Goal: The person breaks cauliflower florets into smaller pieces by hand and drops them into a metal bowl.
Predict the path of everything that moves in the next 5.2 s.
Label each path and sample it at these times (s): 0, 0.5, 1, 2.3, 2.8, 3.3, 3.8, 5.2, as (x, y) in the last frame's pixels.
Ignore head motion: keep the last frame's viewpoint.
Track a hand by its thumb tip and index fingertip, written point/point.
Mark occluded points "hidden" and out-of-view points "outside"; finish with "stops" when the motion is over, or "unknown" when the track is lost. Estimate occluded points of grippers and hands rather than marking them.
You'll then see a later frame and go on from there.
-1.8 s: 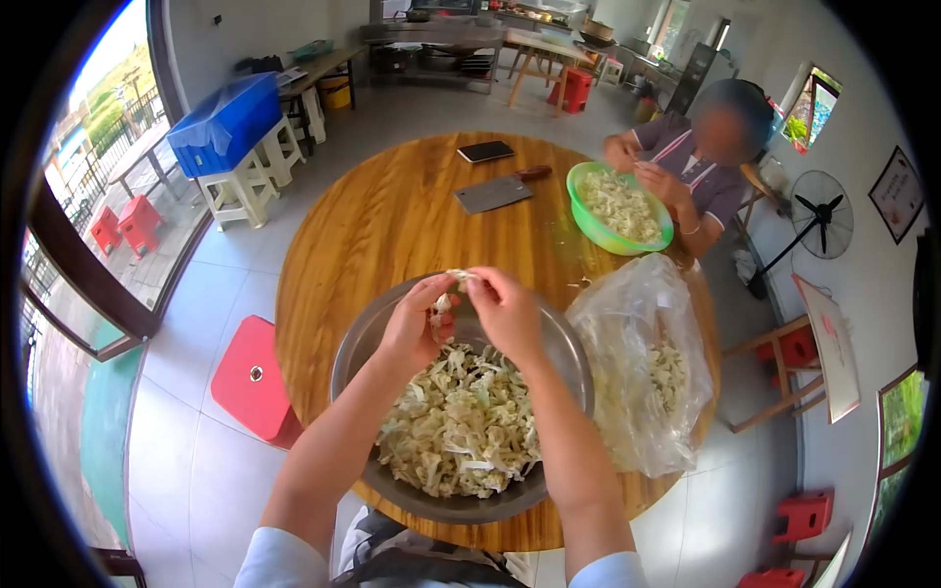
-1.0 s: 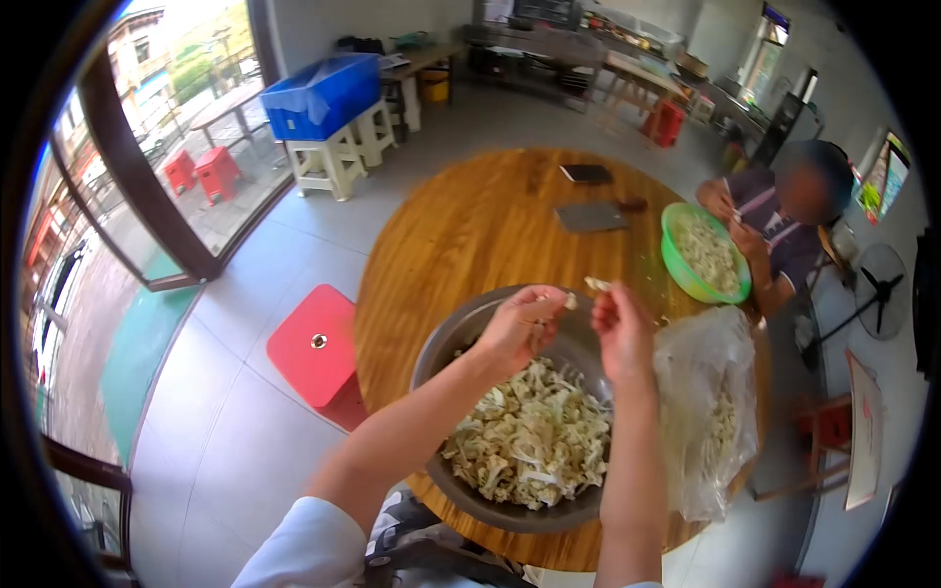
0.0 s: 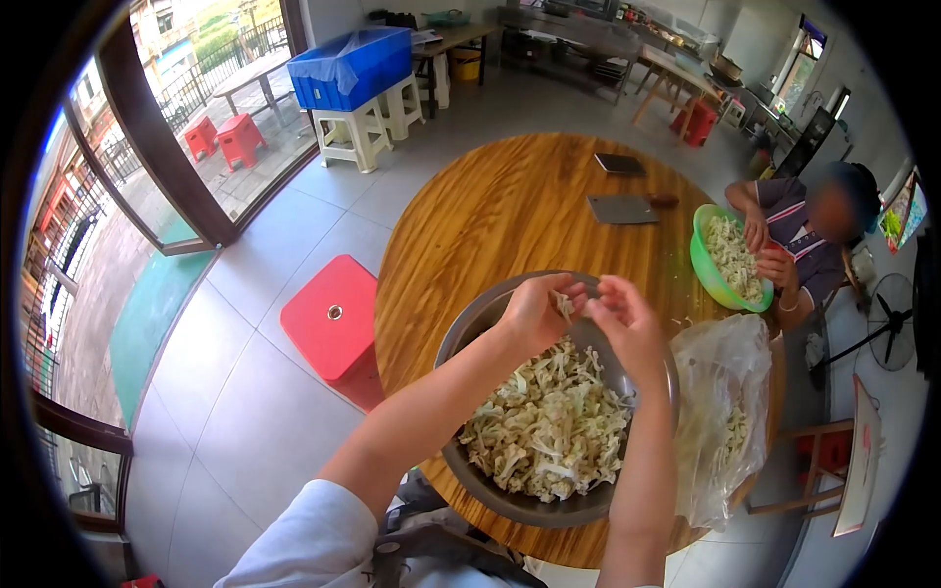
handful of cauliflower florets: hidden hidden hidden hidden (615, 392) (591, 409) (589, 316) (592, 306)
left hand: (557, 270)/(576, 278) (581, 282)/(587, 282) (621, 329)/(608, 339) (658, 462)/(659, 450) (625, 360)/(641, 383) (612, 377)/(626, 402) (591, 284)/(609, 307) (598, 277)/(606, 293)
right hand: (597, 305)/(604, 282) (603, 311)/(605, 303) (656, 356)/(668, 328) (656, 515)/(664, 500) (681, 477)/(699, 452) (674, 424)/(669, 410) (671, 336)/(656, 348) (624, 298)/(621, 287)

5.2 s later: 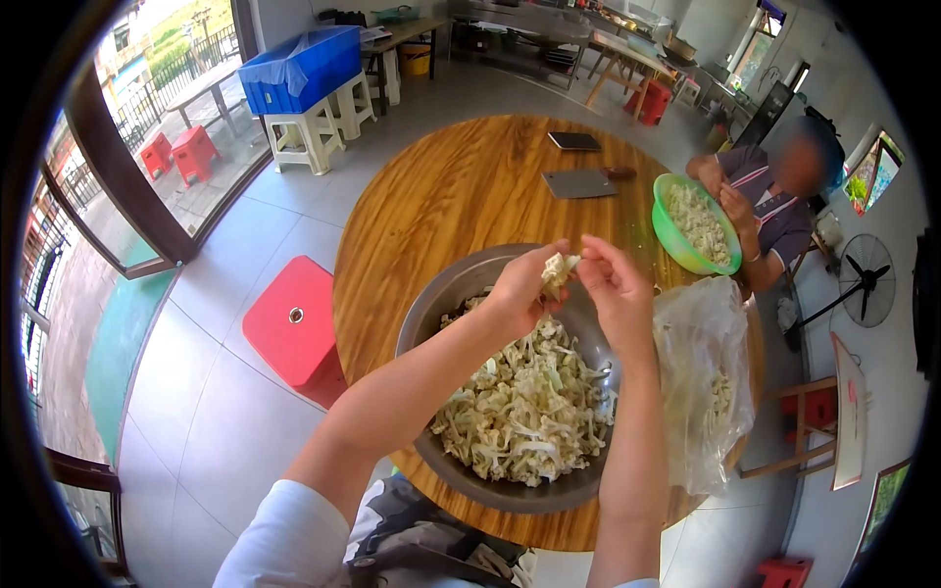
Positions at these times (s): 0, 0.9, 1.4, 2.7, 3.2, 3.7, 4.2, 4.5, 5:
handful of cauliflower florets: (556, 273) (549, 277) (516, 248) (528, 255) (536, 264) (549, 262) (537, 267) (524, 253) (552, 294)
left hand: (559, 242)/(569, 258) (558, 243)/(568, 254) (517, 214)/(531, 226) (528, 226)/(547, 230) (533, 236)/(554, 246) (541, 232)/(559, 249) (533, 227)/(549, 245) (518, 213)/(537, 235) (587, 259)/(578, 285)
right hand: (589, 258)/(585, 249) (627, 247)/(614, 245) (548, 279)/(540, 263) (595, 259)/(582, 264) (553, 276)/(557, 259) (553, 272)/(562, 246) (593, 265)/(593, 249) (576, 277)/(574, 266) (567, 292)/(564, 271)

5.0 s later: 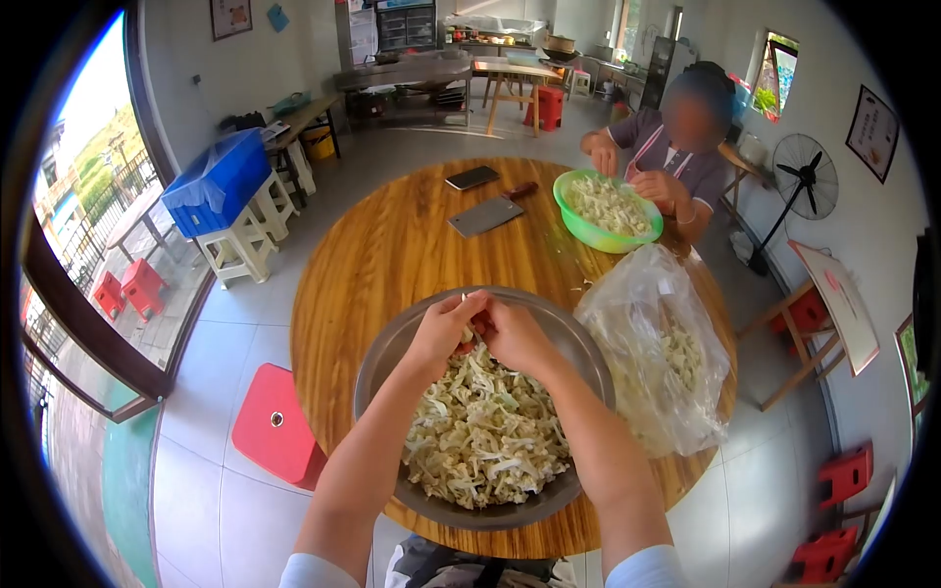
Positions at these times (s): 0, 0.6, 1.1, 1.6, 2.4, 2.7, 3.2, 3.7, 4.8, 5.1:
handful of cauliflower florets: (468, 329) (464, 319) (457, 319) (449, 312) (466, 338) (462, 326) (454, 296) hidden hidden hidden
left hand: (481, 289)/(484, 314) (477, 316)/(480, 309) (449, 273)/(470, 305) (429, 283)/(448, 283) (477, 301)/(492, 309) (465, 286)/(483, 301) (467, 298)/(469, 300) (503, 377)/(477, 373) (572, 447)/(580, 424) (576, 474)/(585, 451)
right hand: (485, 322)/(475, 305) (484, 323)/(476, 293) (472, 297)/(470, 292) (469, 306)/(468, 291) (470, 321)/(464, 303) (485, 294)/(484, 291) (491, 282)/(499, 287) (493, 279)/(500, 288) (526, 263)/(522, 266) (519, 267)/(517, 271)

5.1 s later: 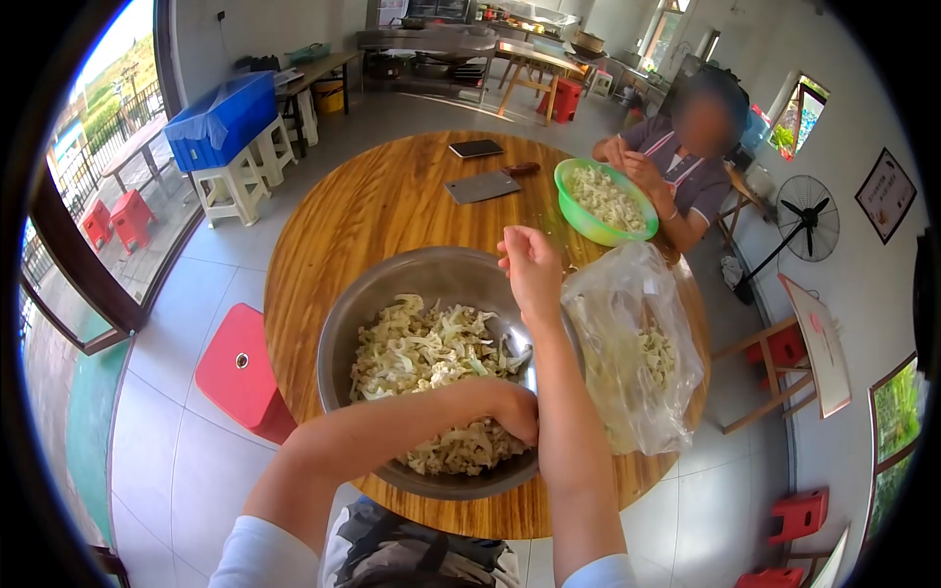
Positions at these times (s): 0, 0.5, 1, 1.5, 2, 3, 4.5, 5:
large handful of cauliflower florets: hidden hidden (519, 421) (438, 347) (401, 338) (441, 270) (446, 286) (440, 288)
left hand: (535, 453)/(547, 432) (509, 446)/(535, 429) (505, 430)/(531, 411) (452, 311)/(464, 319) (400, 306)/(425, 308) (438, 233)/(460, 246) (445, 251)/(465, 263) (441, 241)/(456, 259)
right hand: (509, 231)/(506, 235) (498, 237)/(496, 241) (510, 230)/(504, 232) (495, 236)/(488, 240) (477, 245)/(470, 251) (482, 241)/(470, 247) (492, 234)/(473, 240) (467, 246)/(465, 245)

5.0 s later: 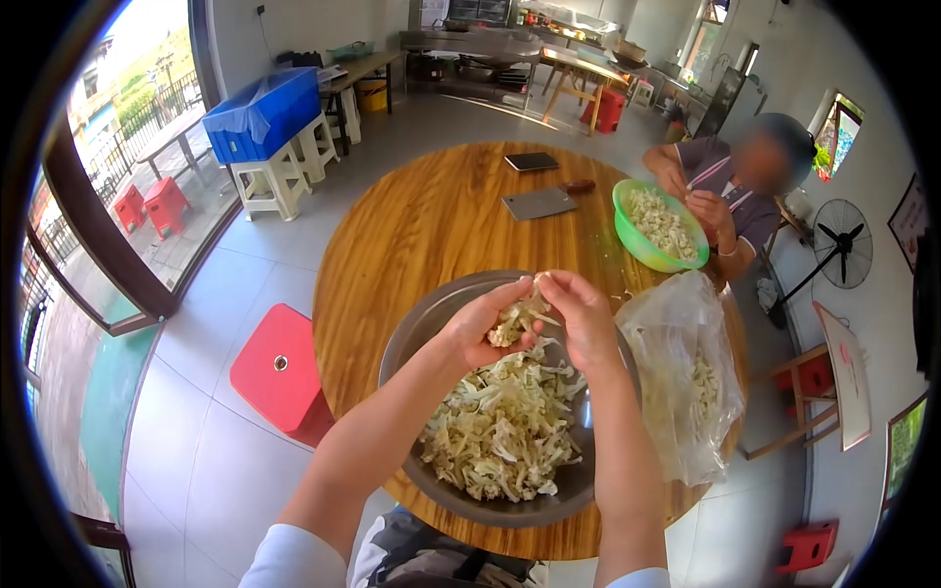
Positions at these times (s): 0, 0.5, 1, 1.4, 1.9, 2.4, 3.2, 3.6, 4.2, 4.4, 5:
large handful of cauliflower florets: (516, 320) (503, 312) (500, 307) (498, 305) (496, 311) (497, 304) (501, 307) (503, 310) (502, 307) stops
left hand: (522, 273)/(534, 292) (507, 281)/(512, 292) (499, 270)/(505, 281) (497, 270)/(502, 281) (495, 275)/(501, 286) (497, 265)/(506, 276) (508, 272)/(514, 282) (513, 272)/(515, 282) (508, 270)/(508, 281) stops
right hand: (547, 280)/(542, 277) (547, 283)/(546, 281) (536, 293)/(545, 279) (522, 322)/(526, 299) (625, 249)/(686, 229) (522, 304)/(523, 267) (532, 283)/(532, 286) (535, 278)/(534, 285) (557, 269)/(569, 250) (608, 258)/(647, 238) (544, 278)/(548, 251)

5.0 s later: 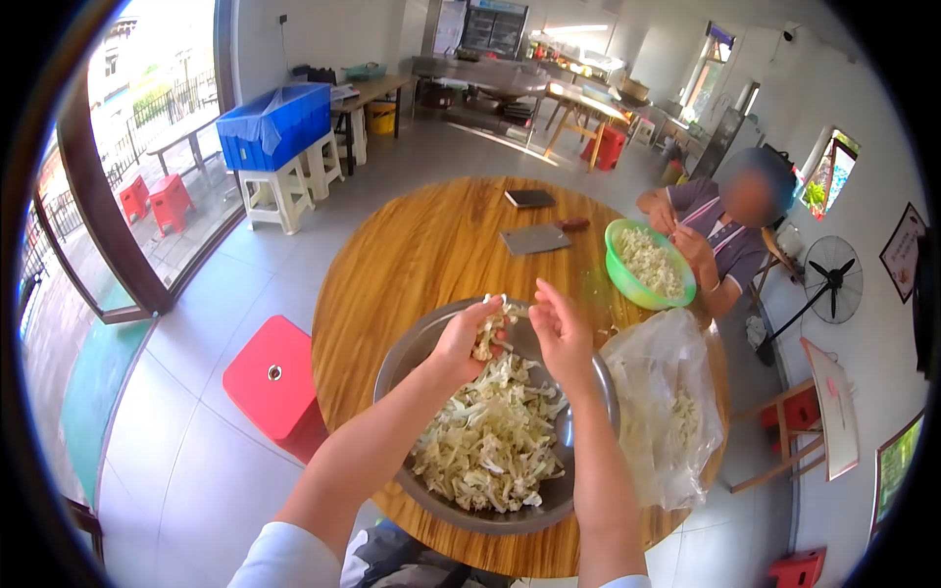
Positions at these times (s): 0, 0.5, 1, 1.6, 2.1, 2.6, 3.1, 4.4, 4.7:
large handful of cauliflower florets: (491, 329) (488, 328) (496, 336) (489, 334) (507, 344) (489, 333) (496, 342) (484, 332) (485, 332)
left hand: (500, 298)/(498, 306) (490, 295)/(496, 306) (504, 302)/(515, 317) (494, 294)/(503, 314) (516, 303)/(528, 331) (497, 309)/(511, 312) (503, 300)/(519, 315) (491, 302)/(489, 310) (490, 303)/(495, 310)
right hand: (535, 309)/(540, 284) (523, 315)/(525, 295) (543, 305)/(541, 305) (585, 296)/(573, 307) (533, 317)/(527, 310) (555, 303)/(548, 309) (522, 322)/(520, 323) (543, 305)/(535, 310) (522, 318)/(522, 337)

